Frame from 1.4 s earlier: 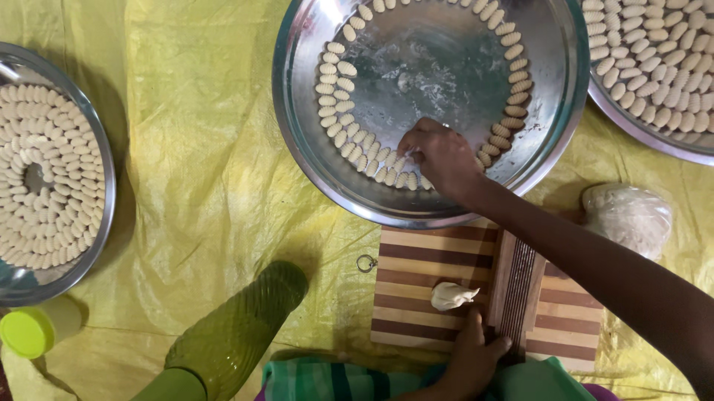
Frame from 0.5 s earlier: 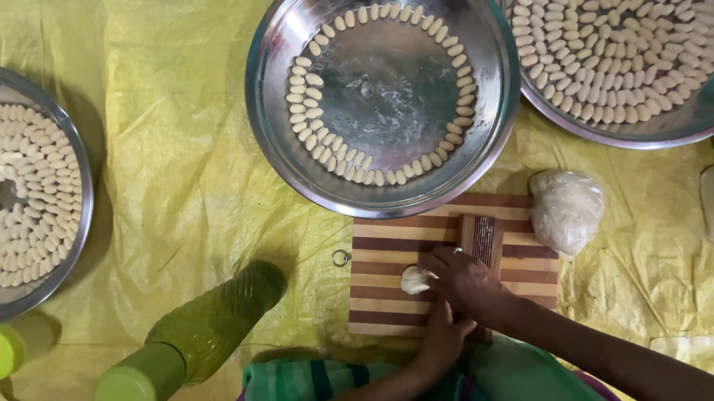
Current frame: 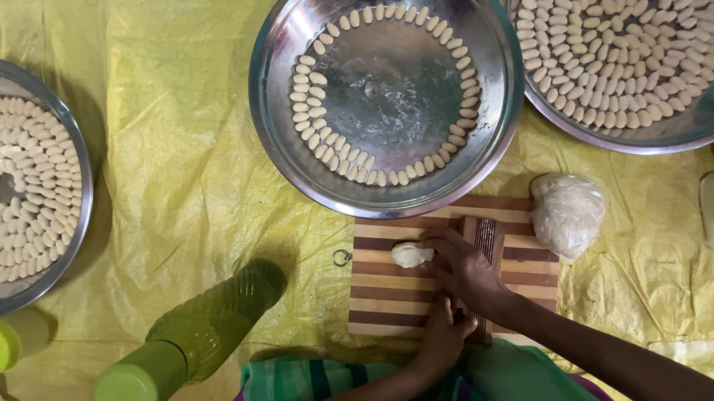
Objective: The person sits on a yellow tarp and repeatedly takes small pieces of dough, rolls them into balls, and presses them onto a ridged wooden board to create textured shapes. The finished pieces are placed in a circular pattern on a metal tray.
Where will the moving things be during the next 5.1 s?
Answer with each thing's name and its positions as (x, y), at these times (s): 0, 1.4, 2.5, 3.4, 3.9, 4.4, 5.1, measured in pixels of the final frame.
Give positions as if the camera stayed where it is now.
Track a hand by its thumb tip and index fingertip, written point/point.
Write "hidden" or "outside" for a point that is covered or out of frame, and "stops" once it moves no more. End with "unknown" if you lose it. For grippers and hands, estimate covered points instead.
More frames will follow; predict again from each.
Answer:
small dough piece: hidden hidden hidden (454, 267) (507, 292) (522, 312) (509, 296)
left hand: (475, 317)/(463, 293) (475, 318)/(462, 294) (474, 318)/(463, 291) (467, 312)/(460, 294) stops
right hand: (430, 263)/(425, 245) (437, 262)/(433, 250) (443, 273)/(425, 248) (460, 265)/(454, 259) (511, 293)/(509, 279) (524, 315)/(522, 312) (519, 297)/(512, 285)

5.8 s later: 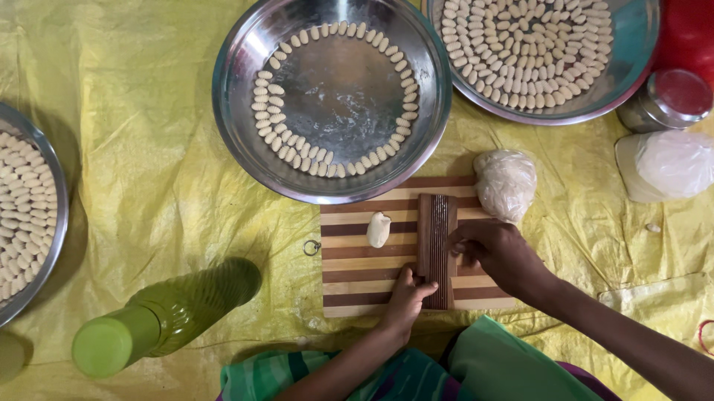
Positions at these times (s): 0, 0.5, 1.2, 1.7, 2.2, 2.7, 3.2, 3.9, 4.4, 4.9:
small dough piece: (456, 250) (455, 253) (453, 250) (452, 256) (447, 262) (443, 257) (448, 260) (449, 262) (449, 253) (445, 247)
right hand: (458, 247)/(453, 244) (454, 259)/(452, 247) (454, 251)/(450, 247) (453, 254)/(446, 249) (451, 262)/(446, 260) (449, 256)/(440, 250) (453, 257)/(441, 253) (447, 261)/(438, 259) (447, 259)/(445, 257) (445, 246)/(442, 241)

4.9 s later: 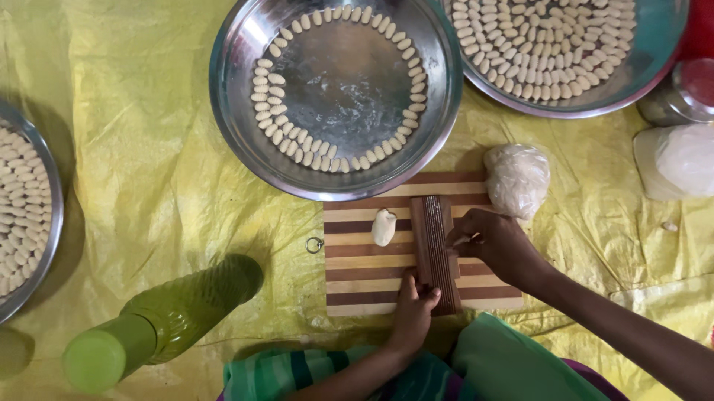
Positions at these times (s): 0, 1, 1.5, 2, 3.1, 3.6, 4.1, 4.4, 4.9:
small dough piece: (454, 246) (443, 235) (445, 242) (447, 251) (435, 222) (434, 218) (417, 188) (349, 150) (339, 154)
right hand: (454, 245)/(451, 239) (441, 241)/(437, 225) (446, 240)/(445, 232) (447, 253)/(446, 241) (436, 205)/(437, 196) (440, 221)/(436, 211) (431, 192)/(426, 182) (360, 151)/(352, 147) (354, 152)/(344, 153)

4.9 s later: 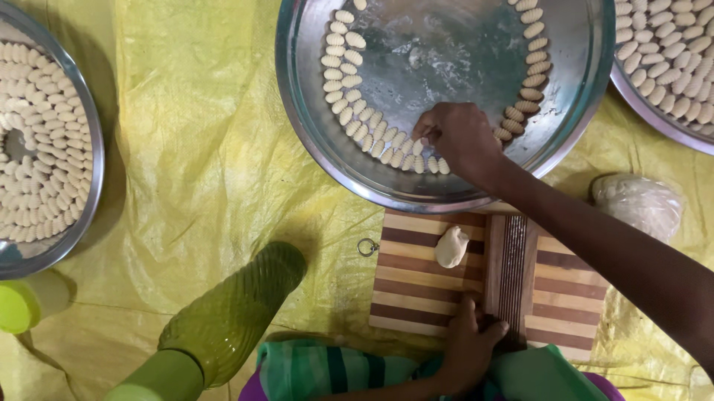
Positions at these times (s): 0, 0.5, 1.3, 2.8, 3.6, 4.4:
palm-sized lump of dough: (452, 247) (452, 247) (434, 223) (544, 284) (530, 287) (549, 306)
small dough piece: (418, 146) (451, 140) stops
left hand: (505, 325)/(483, 308) (502, 317)/(478, 295) (464, 270)/(456, 245) (587, 352)/(605, 332) (564, 350)/(570, 318) outside/(604, 362)
right hand: (432, 136)/(419, 135) (442, 138)/(431, 135) outside/(711, 378) (595, 332)/(634, 313) (570, 335)/(600, 306) (602, 334)/(640, 279)

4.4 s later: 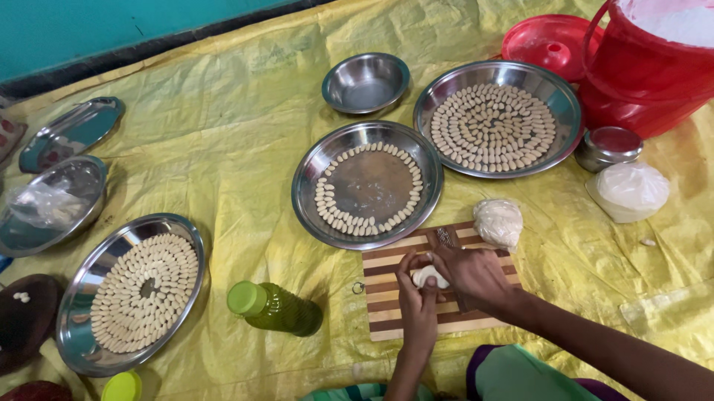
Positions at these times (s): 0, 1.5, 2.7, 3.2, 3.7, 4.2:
palm-sized lump of dough: (428, 277) (436, 282) (426, 281) (425, 293) (423, 293) (419, 294)
left hand: (427, 277)/(424, 262) (435, 286)/(435, 270) (422, 277)/(428, 273) (438, 290)/(441, 282) (439, 294)/(443, 282) (432, 294)/(432, 289)
right hand: (433, 264)/(435, 239) (438, 287)/(443, 265) (436, 282)/(429, 268) (452, 295)/(438, 291) (446, 299)/(432, 288) (440, 298)/(432, 291)

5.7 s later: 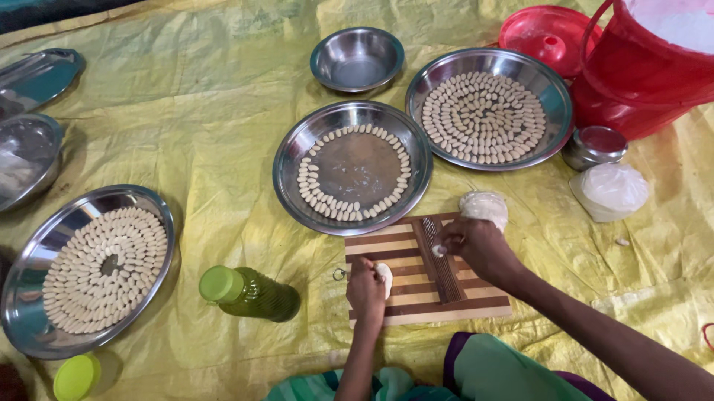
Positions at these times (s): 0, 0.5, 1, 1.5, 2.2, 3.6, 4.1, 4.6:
ridged wooden board: (438, 261) (438, 261) (438, 261) (438, 261) (438, 261) (439, 245) (437, 280) (437, 281)
small dough piece: (440, 251) (418, 284) hidden hidden hidden hidden (464, 268) (441, 279)
left hand: (382, 272)/(372, 266) (373, 257)/(417, 230) (347, 266)/(402, 230) (366, 272)/(422, 242) (376, 275)/(429, 248) (450, 291)/(423, 273) (447, 314)/(427, 309) (451, 313)/(437, 318)
right hand: (443, 249)/(440, 241) (417, 283)/(412, 270) (413, 358)/(389, 313) (414, 340)/(394, 312) (428, 351)/(405, 321) (463, 306)/(462, 304) (462, 270)/(459, 266) (443, 283)/(440, 275)

